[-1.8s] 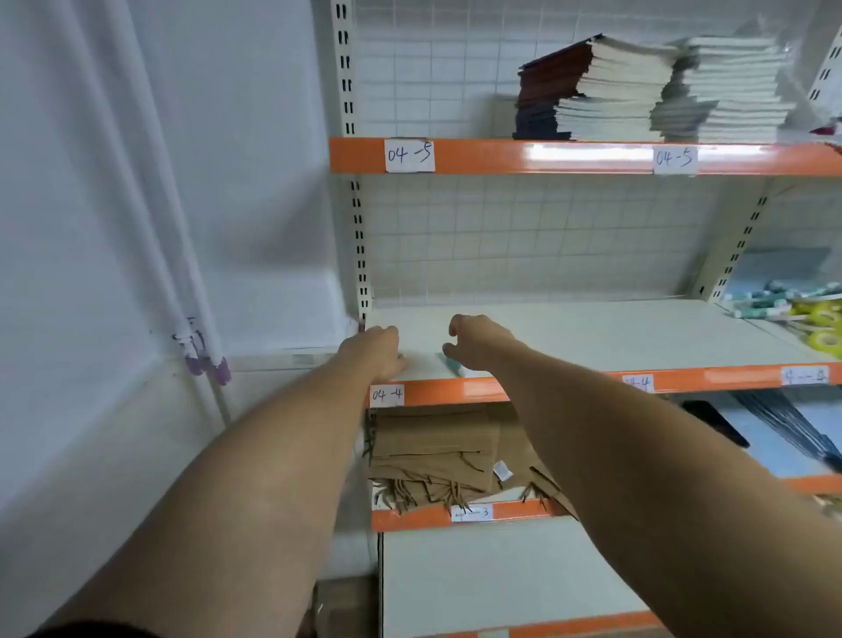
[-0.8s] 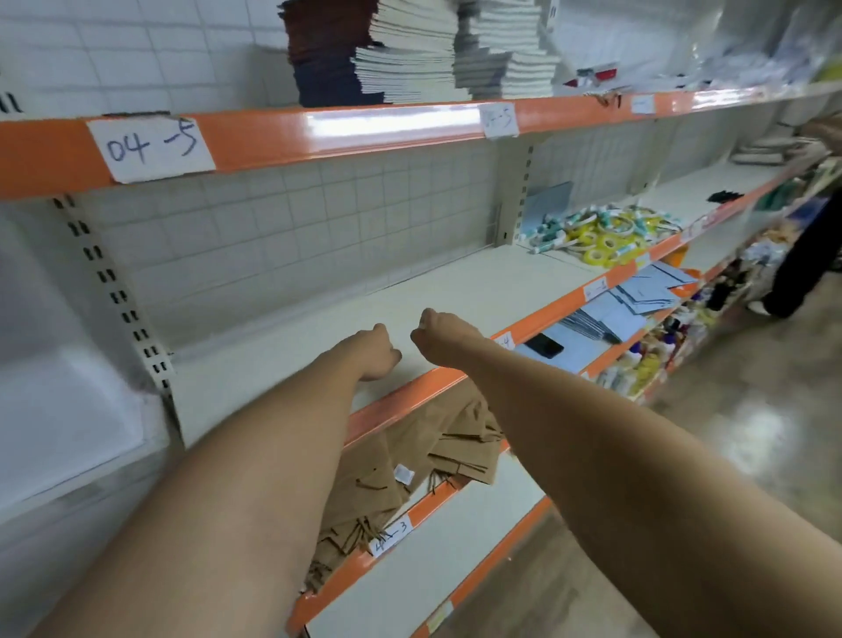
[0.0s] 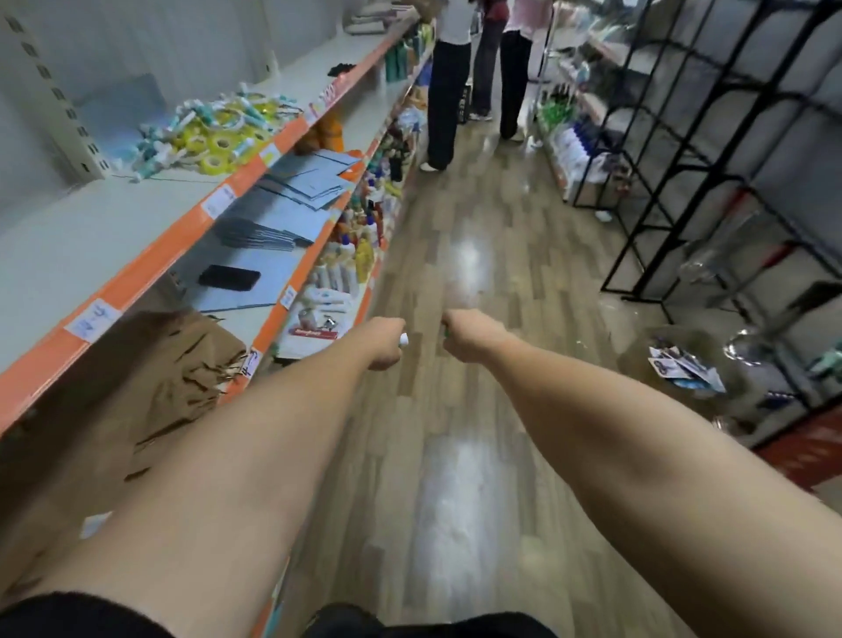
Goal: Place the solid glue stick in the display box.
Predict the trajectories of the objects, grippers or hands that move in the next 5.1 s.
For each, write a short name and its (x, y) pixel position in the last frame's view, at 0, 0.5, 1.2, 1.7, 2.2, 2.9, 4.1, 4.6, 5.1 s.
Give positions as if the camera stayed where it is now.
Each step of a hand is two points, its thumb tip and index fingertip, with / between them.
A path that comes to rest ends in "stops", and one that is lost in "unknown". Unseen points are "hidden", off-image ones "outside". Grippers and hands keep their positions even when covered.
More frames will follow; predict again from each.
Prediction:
teal and white glue stick: (403, 339) (394, 381) (400, 291) (423, 234) (426, 196) (425, 156) (436, 107) (435, 96) (423, 80)
teal and white glue stick: (445, 332) (430, 375) (428, 304) (448, 242) (446, 203) (441, 161) (450, 108) (446, 96) (431, 78)
left hand: (393, 348)/(398, 344) (385, 384)/(389, 378) (393, 287)/(397, 285) (421, 227)/(424, 226) (422, 190)/(427, 190) (421, 150)/(425, 151) (434, 101)/(437, 102) (434, 90)/(436, 91) (425, 74)/(424, 76)
right hand: (447, 338)/(443, 333) (433, 379)/(433, 374) (428, 301)/(424, 294) (451, 237)/(446, 233) (447, 196)/(443, 193) (439, 155)/(438, 152) (450, 102)/(448, 101) (447, 90)/(445, 89) (434, 74)/(429, 73)

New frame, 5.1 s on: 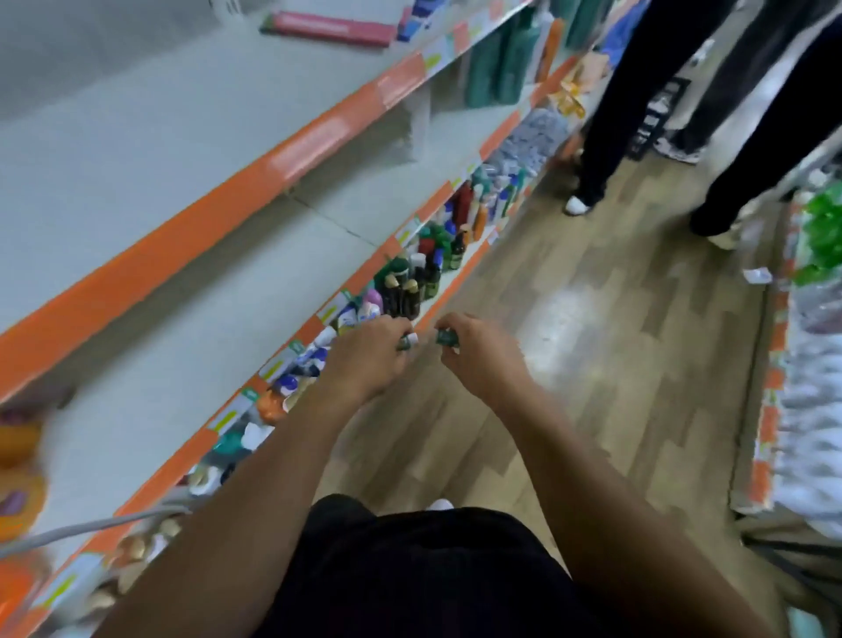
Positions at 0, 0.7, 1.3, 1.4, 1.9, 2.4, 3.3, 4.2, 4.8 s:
teal and white glue stick: (405, 342) (117, 515) outside outside outside outside outside stops
teal and white glue stick: (446, 337) (143, 491) outside outside outside outside outside outside outside
left hand: (408, 346)/(411, 336) (112, 535)/(109, 509) outside outside outside outside outside outside outside
right hand: (446, 350)/(439, 328) (166, 486)/(132, 478) outside outside outside outside outside outside outside

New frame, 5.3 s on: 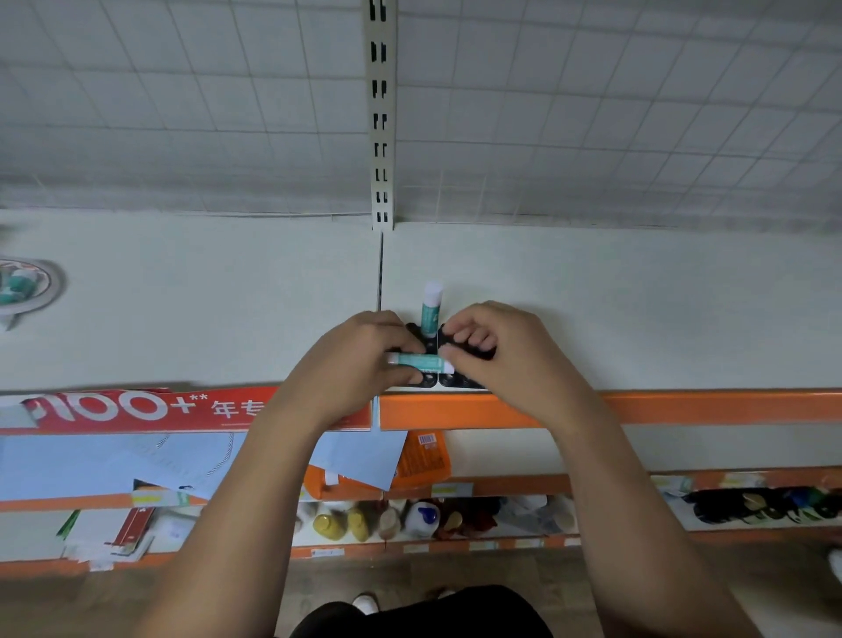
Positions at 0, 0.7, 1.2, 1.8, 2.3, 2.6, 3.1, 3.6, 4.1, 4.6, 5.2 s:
teal and white glue stick: (420, 362) (407, 321) (406, 298) (410, 308) stops
teal and white glue stick: hidden hidden hidden hidden outside outside outside outside outside outside (304, 329)
teal and white glue stick: hidden hidden hidden hidden hidden hidden hidden hidden outside outside (364, 342)
left hand: (421, 371)/(429, 345) (386, 308)/(375, 300) (405, 282)/(400, 270) (411, 299)/(409, 284) (300, 312)/(309, 311) (70, 394)/(76, 387) outside outside outside outside (293, 340)/(309, 314)
right hand: (446, 348)/(441, 332) (427, 353)/(430, 321) (425, 315)/(433, 304) (426, 316)/(432, 301) (348, 310)/(342, 303) (129, 361)/(118, 343) outside outside outside (2, 322)/outside (375, 359)/(375, 332)

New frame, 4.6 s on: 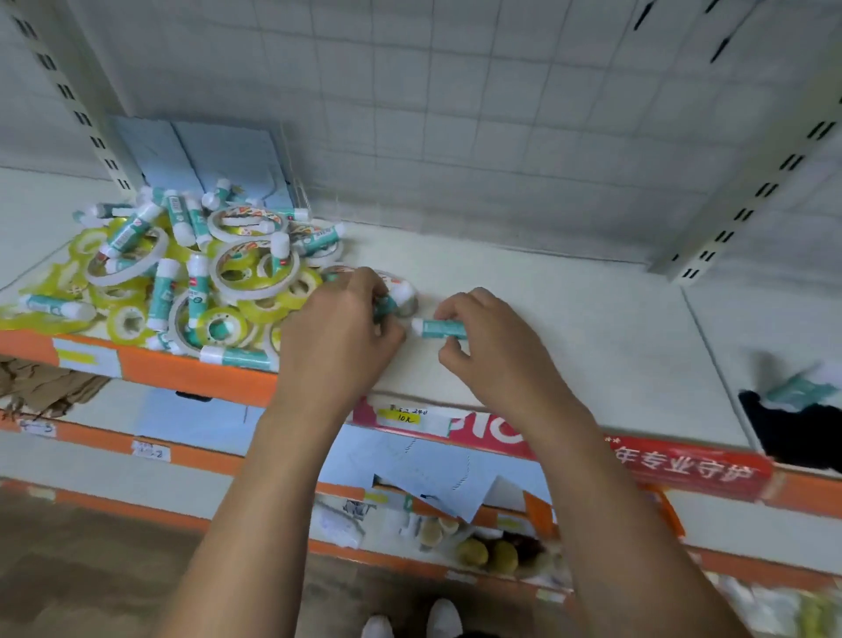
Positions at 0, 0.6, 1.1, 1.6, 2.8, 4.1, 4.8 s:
teal and white glue stick: (392, 301) (733, 393) (790, 431) (794, 438) (794, 438) (784, 434) outside
teal and white glue stick: (441, 329) (784, 415) outside (832, 426) (782, 375) stops
left hand: (391, 314)/(381, 290) (722, 402)/(734, 378) (778, 434)/(790, 412) (805, 412)/(789, 411) (777, 392)/(776, 379) (772, 437)/(773, 415) (837, 425)/(823, 406)
right hand: (451, 341)/(441, 318) (796, 435)/(785, 404) outside (840, 436)/(820, 410) (813, 430)/(788, 421) (814, 427)/(797, 418) outside

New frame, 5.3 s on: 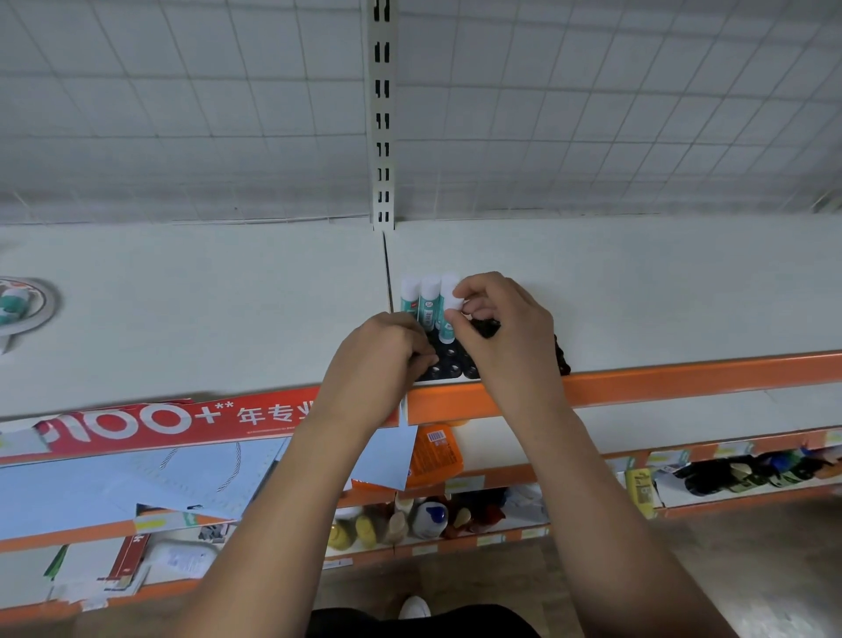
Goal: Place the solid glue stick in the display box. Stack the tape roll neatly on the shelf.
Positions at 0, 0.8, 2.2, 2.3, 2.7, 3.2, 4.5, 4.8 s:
teal and white glue stick: (449, 321) (446, 304) hidden hidden hidden (432, 316) stops
white tape roll: (13, 304) (13, 304) outside outside outside (113, 300) (152, 327) (152, 327)
white tape roll: hidden outside outside outside outside outside (133, 311) (151, 321)
left hand: (431, 351)/(436, 352) (388, 340)/(388, 338) outside outside outside (45, 363)/(33, 317) (183, 335)/(178, 295) (194, 351)/(182, 291)
right hand: (453, 313)/(457, 296) (417, 294)/(416, 269) outside outside outside (97, 332)/(118, 275) (218, 331)/(228, 280) (217, 325)/(230, 285)

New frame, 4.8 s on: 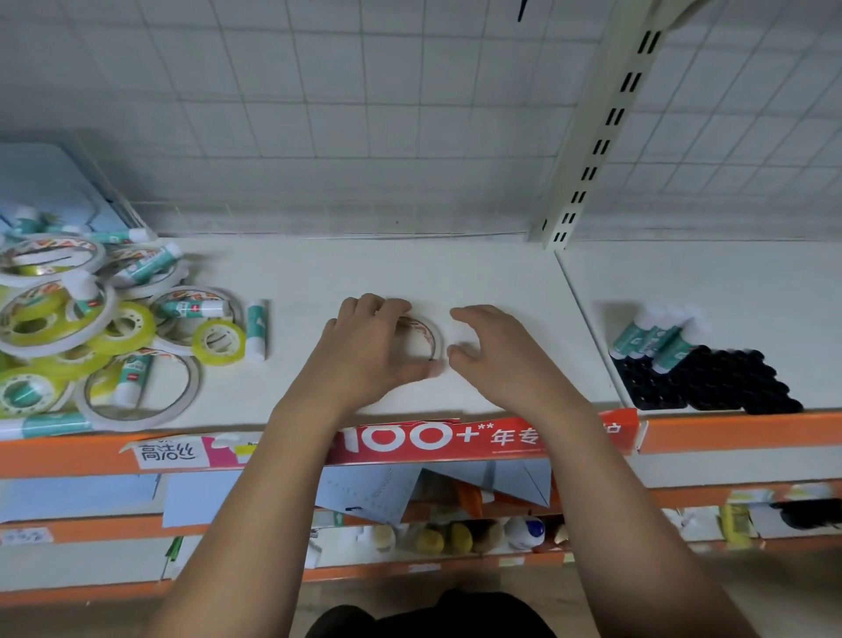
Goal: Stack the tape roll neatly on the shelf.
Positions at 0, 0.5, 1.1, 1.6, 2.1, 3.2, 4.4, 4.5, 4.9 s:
small yellow tape roll: (218, 341) (218, 341) (218, 341) (218, 341) (222, 343) (272, 328) (564, 327) (547, 325) (509, 338)
small yellow tape roll: hidden hidden hidden hidden hidden (203, 333) (521, 342) (514, 342) (515, 351)
left hand: (442, 369)/(409, 308) (409, 390)/(380, 335) (408, 386)/(371, 328) (241, 375)/(223, 347) (124, 363)/(118, 344) (213, 349)/(187, 337) (536, 364)/(522, 319) (526, 368)/(509, 312) (484, 354)/(475, 317)
right hand: (452, 343)/(451, 304) (403, 383)/(400, 338) (405, 380)/(405, 313) (259, 351)/(244, 328) (199, 359)/(183, 331) (245, 352)/(237, 308) (557, 343)/(557, 299) (540, 341)/(539, 296) (502, 356)/(500, 311)

